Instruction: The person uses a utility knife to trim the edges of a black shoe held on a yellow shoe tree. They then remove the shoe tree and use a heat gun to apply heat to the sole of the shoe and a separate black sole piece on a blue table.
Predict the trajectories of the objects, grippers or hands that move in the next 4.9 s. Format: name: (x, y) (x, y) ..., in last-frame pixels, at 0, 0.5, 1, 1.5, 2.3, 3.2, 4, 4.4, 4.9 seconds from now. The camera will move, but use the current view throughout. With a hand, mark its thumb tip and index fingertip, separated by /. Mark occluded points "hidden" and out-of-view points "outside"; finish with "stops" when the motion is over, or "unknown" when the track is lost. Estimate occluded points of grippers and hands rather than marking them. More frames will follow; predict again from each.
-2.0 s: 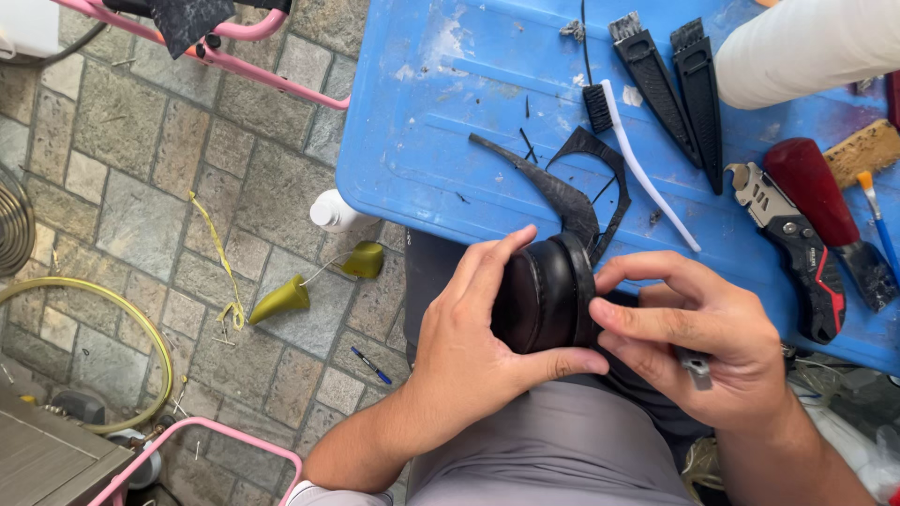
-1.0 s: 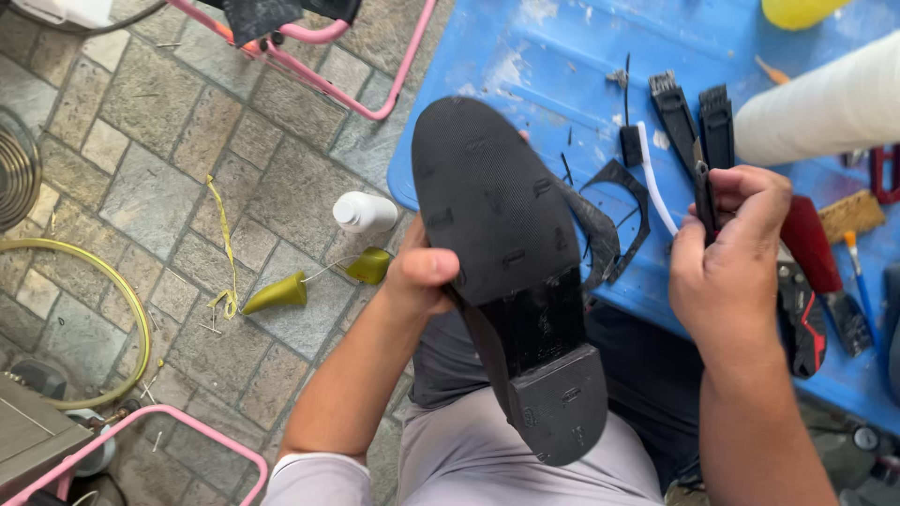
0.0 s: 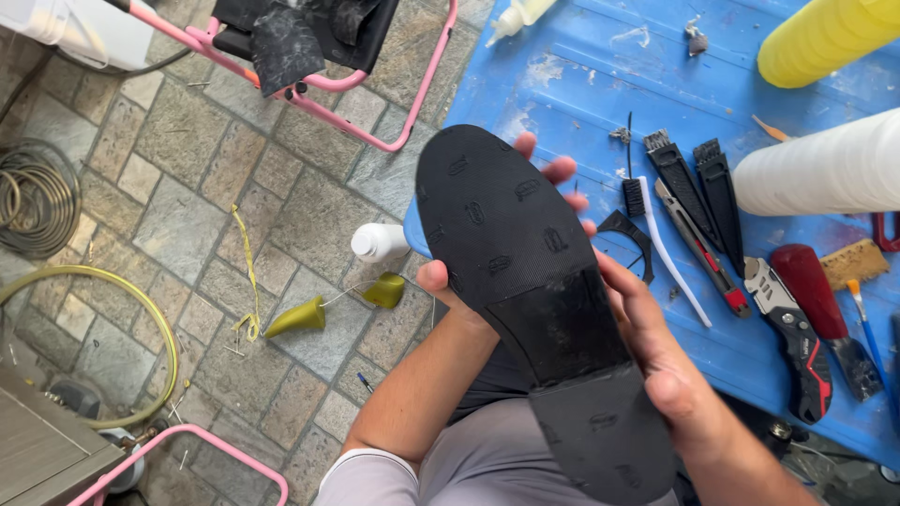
black loafer on a yellow shoe tree: (541, 309) (534, 283) (516, 269) (542, 268) (548, 280) (554, 279) stops
slim red and black snap-off utility knife: (700, 249) (700, 249) (681, 203) (696, 225) (606, 256) (619, 259) stops
left hand: (439, 269)/(532, 149) (468, 226)/(542, 208) (454, 226)/(526, 190) (495, 222)/(561, 217) (505, 245)/(571, 216) (506, 250)/(577, 221) (508, 256)/(580, 219) (513, 259)/(580, 220) (514, 260)/(580, 224)
right hand: (669, 383)/(593, 264) (650, 252)/(646, 227) (680, 227)/(689, 212) (700, 239)/(709, 228) (588, 308)/(609, 277) (592, 315)/(607, 282) (589, 323)/(603, 287) (593, 324)/(604, 289) (612, 312)/(631, 283)

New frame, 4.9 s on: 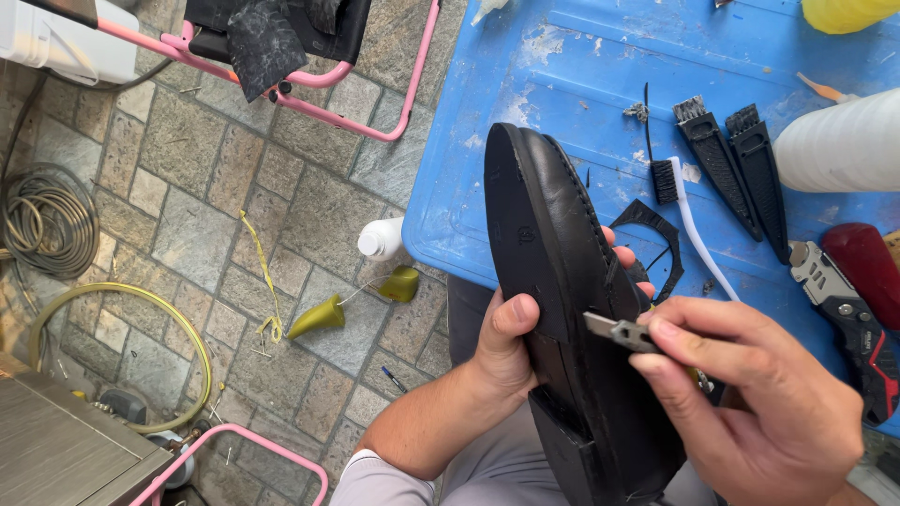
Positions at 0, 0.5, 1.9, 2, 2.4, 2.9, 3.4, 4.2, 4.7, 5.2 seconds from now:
black loafer on a yellow shoe tree: (577, 318) (590, 324) (591, 344) (583, 350) (581, 373) (603, 405) (612, 405) (604, 406) (541, 369) (444, 292)
slim red and black snap-off utility knife: (661, 346) (684, 360) (770, 333) (820, 325) (825, 338) (805, 317) (808, 308) (825, 317) (800, 320) (686, 356)
left hand: (527, 305)/(600, 239) (520, 281)/(630, 256) (522, 264)/(643, 268) (522, 269)/(649, 278) (538, 299)/(669, 338) (559, 322)/(713, 384) (566, 326)/(707, 378) (541, 382)/(587, 357) (461, 368)/(528, 341) (482, 387)/(476, 287)
right hand: (645, 351)/(667, 322) (647, 376)/(656, 337) (732, 334)/(759, 295) (736, 322)/(767, 280) (715, 313)/(769, 246) (731, 312)/(722, 235) (754, 313)/(729, 237) (769, 322)/(736, 270) (747, 306)/(720, 255) (609, 343)/(638, 293)

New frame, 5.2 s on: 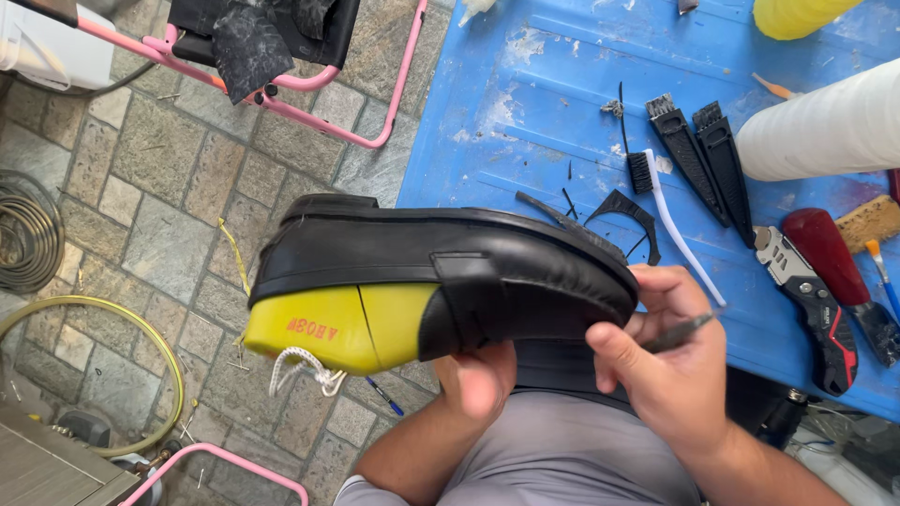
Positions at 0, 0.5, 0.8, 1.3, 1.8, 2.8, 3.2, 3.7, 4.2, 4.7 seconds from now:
black loafer on a yellow shoe tree: (439, 284) (409, 255) (414, 254) (415, 254) (416, 258) (422, 263) (423, 264) (426, 264) stops
slim red and black snap-off utility knife: (672, 337) (663, 310) (649, 321) (639, 320) (646, 325) stops
left hand: (479, 374)/(470, 278) (455, 295)/(437, 250) (455, 299)/(439, 251) (454, 298)/(444, 249) (462, 311)/(445, 256) (468, 325)/(451, 264) (471, 326)/(453, 263) (475, 329)/(455, 266) (477, 331)/(462, 269) (482, 335)/(464, 271)
right hand: (599, 329)/(625, 280) (654, 316)/(664, 286) (631, 325)/(648, 292) (629, 320)/(637, 289) (636, 325)/(642, 293) stops

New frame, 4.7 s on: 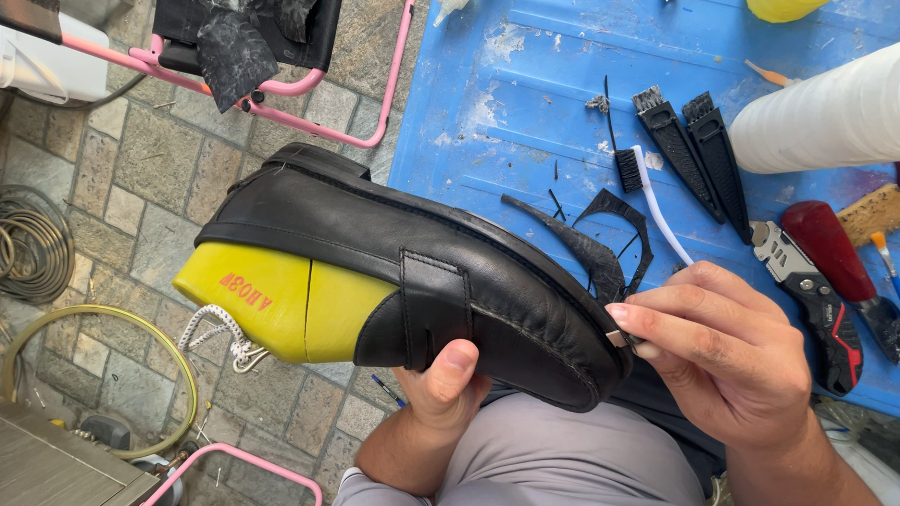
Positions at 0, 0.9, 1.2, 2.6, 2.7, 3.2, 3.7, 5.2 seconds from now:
black loafer on a yellow shoe tree: (413, 278) (416, 281) (418, 282) (424, 284) (425, 284) (430, 283) (433, 284) (437, 284)
left hand: (465, 349)/(447, 282) (470, 358)/(461, 286) (474, 363)/(460, 286) (492, 374)/(480, 302) (494, 373)/(482, 301) (503, 377)/(503, 304) (509, 382)/(504, 303) (508, 387)/(512, 310)

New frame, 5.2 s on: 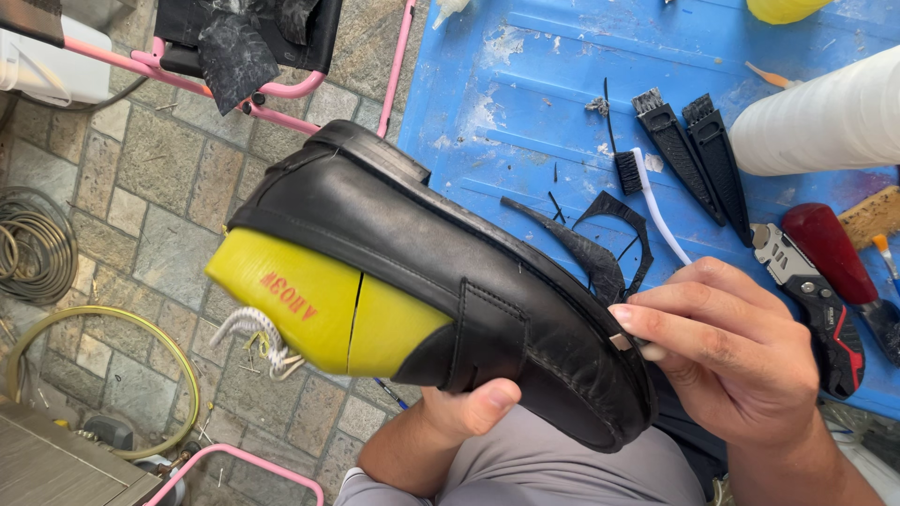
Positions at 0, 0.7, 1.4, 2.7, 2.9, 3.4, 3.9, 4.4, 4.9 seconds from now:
black loafer on a yellow shoe tree: (439, 285) (453, 282) (467, 283) (448, 280) (450, 280) (454, 280) (456, 282) (460, 283) (464, 284)
left hand: (509, 389)/(513, 312) (501, 384)/(499, 298) (500, 370)/(510, 283) (519, 390)/(528, 305) (521, 390)/(526, 303) (524, 392)/(533, 309) (528, 391)/(540, 315) (531, 400)/(554, 326) (534, 404)/(566, 331)
right hand: (624, 340)/(623, 302) (653, 353)/(626, 316) (657, 348)/(627, 316) (636, 339)/(636, 300) stops

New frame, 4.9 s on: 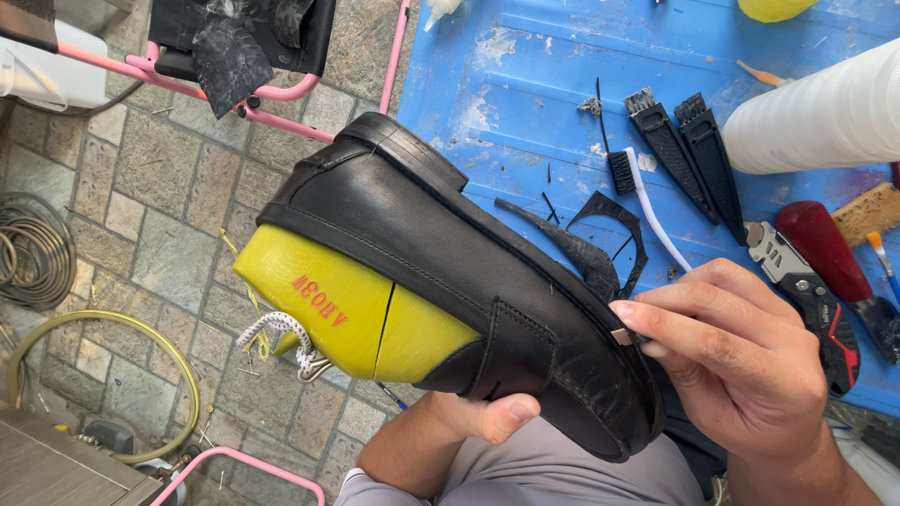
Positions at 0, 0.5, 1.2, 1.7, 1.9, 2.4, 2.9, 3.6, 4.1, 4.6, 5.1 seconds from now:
black loafer on a yellow shoe tree: (457, 287) (458, 289) (460, 289) (463, 290) (465, 290) (468, 292) (469, 294) (473, 296) stops
left hand: (528, 407)/(560, 333) (531, 411)/(563, 344) (540, 414)/(571, 361) (547, 419)/(581, 376) (546, 421)/(582, 378) (553, 434)/(588, 384) (560, 439)/(593, 378) (556, 442)/(582, 370) (556, 445)/(582, 376) stops

